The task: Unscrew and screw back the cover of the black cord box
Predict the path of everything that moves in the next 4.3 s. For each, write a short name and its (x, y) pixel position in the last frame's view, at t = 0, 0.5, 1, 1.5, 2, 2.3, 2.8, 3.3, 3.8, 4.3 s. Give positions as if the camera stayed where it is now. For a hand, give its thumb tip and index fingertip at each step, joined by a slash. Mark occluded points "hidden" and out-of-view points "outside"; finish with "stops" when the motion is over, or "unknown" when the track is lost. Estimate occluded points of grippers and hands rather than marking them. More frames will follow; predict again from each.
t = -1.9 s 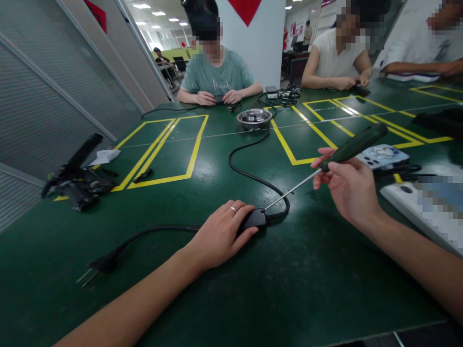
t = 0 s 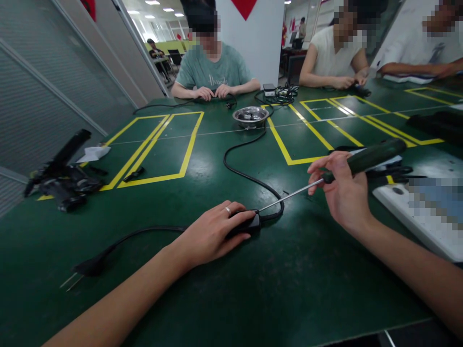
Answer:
green-handled screwdriver: (330, 176) (322, 174) (322, 167) (344, 159) (344, 159) (306, 181) (301, 183) (298, 185) (303, 183) (305, 192)
left hand: (246, 235)/(257, 216) (246, 236)/(256, 216) (247, 236)/(257, 216) (229, 242)/(225, 220) (237, 233)/(235, 213) (240, 232)/(239, 211) (240, 232)/(239, 211) (234, 215)/(238, 211) (232, 213)/(238, 213) (235, 230)/(243, 208)
right hand: (333, 159)/(330, 163) (327, 162)/(318, 160) (327, 153)/(320, 152) (349, 141)/(346, 145) (355, 144)/(346, 146) (315, 167)/(308, 172) (308, 172)/(300, 176) (304, 175)/(298, 177) (310, 179)/(305, 173) (298, 192)/(300, 190)

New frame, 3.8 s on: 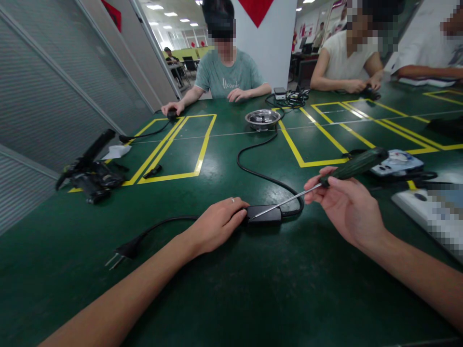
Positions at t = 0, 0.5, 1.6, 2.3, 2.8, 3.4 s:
green-handled screwdriver: (321, 183) (326, 191) (322, 183) (321, 182) (350, 161) (323, 207)
black cord box cover: (264, 214) (264, 214) (264, 213) (264, 213) (264, 213) (200, 173)
black cord box base: (264, 223) (264, 222) (264, 222) (265, 222) (264, 222) (202, 180)
black power cord with circuit board: (264, 217) (264, 217) (264, 216) (264, 217) (264, 217) (201, 176)
left hand: (247, 211)/(252, 212) (249, 227)/(257, 207) (250, 227)/(257, 207) (250, 226)/(256, 207) (258, 232)/(258, 203) (204, 187)/(201, 167)
right hand: (328, 179)/(324, 173) (318, 191)/(320, 189) (322, 185)/(317, 181) (315, 178)/(314, 189) (355, 145)/(346, 155) (308, 188)/(310, 185)

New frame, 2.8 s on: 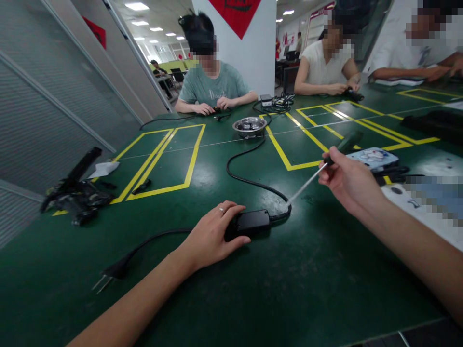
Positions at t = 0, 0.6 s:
green-handled screwdriver: (327, 164) (311, 208)
black cord box cover: (253, 220) (188, 185)
black cord box base: (254, 228) (191, 193)
black power cord with circuit board: (253, 224) (189, 188)
left hand: (248, 239)/(247, 210) (192, 199)/(189, 179)
right hand: (329, 148)/(323, 158) (295, 191)/(298, 187)

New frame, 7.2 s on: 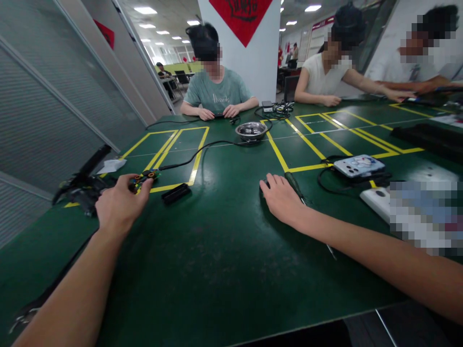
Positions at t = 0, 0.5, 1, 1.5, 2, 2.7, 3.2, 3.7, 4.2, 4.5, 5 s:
black cord box base: (176, 194) (176, 194) (232, 213) (242, 231) stops
black power cord with circuit board: (143, 178) (144, 180) (160, 175) (210, 194) (235, 214) (244, 229) stops
left hand: (154, 183)/(135, 179) (153, 185)/(133, 180) (169, 182)/(151, 172) (211, 204)/(201, 190) (232, 223)/(229, 207) (241, 241)/(244, 224) (241, 240)/(249, 222) (233, 231)/(238, 215) (229, 232)/(220, 236) stops
right hand: (269, 193)/(262, 183) (171, 204)/(166, 197) (234, 220)/(222, 214) (248, 241)/(239, 232) (264, 218)/(256, 206) (265, 225)/(262, 223) (264, 226)/(262, 226) (264, 226)/(263, 226) (261, 228)/(262, 227) (270, 201)/(267, 191) (280, 198)/(281, 189)

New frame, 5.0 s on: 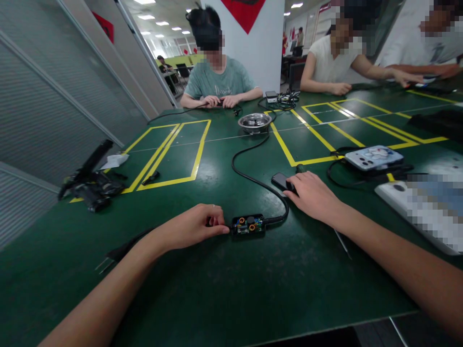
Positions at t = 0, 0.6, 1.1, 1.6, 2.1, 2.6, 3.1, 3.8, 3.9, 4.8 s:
black cord box cover: (284, 183) (285, 183) (289, 172) (287, 185) (287, 185) (282, 177) (274, 204) (271, 207) (267, 210) (244, 222)
left hand: (229, 230)/(222, 232) (228, 230)/(220, 231) (228, 229)/(220, 231) (228, 230)/(220, 232) (228, 229)/(220, 231) (230, 227)/(230, 226) stops
right hand: (286, 192)/(287, 183) (289, 189)/(286, 179) (293, 176)/(291, 168) (295, 172)/(292, 180) (287, 191)/(290, 180) (283, 189)/(286, 170) (274, 218)/(265, 198) (270, 226)/(262, 183) (271, 226)/(259, 187) (258, 232)/(246, 213)

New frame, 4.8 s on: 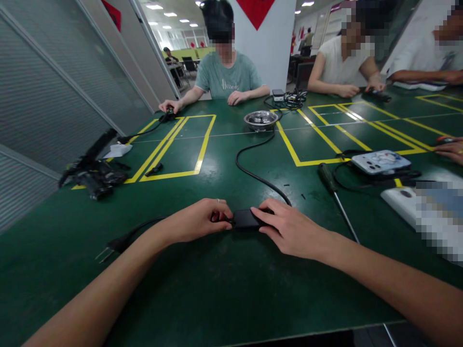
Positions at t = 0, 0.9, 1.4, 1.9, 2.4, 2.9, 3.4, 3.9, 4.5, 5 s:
green-handled screwdriver: (338, 200) (336, 202) (323, 180) (355, 154) (347, 158) (332, 169) (327, 172) (332, 170) (328, 167) (337, 160)
left hand: (233, 225)/(232, 225) (262, 232)/(263, 199) (258, 232)/(267, 204) (256, 230)/(263, 215) (255, 230)/(265, 221) (255, 229)/(265, 217) (255, 230)/(265, 216) stops
right hand: (262, 229)/(251, 210) (319, 185)/(330, 180) (320, 153)/(308, 166) (350, 140)/(362, 137) (341, 146)/(350, 142) (328, 157)/(334, 153) (321, 161)/(326, 157) (326, 161)/(332, 155) (329, 157)/(324, 165) (348, 144)/(335, 149)

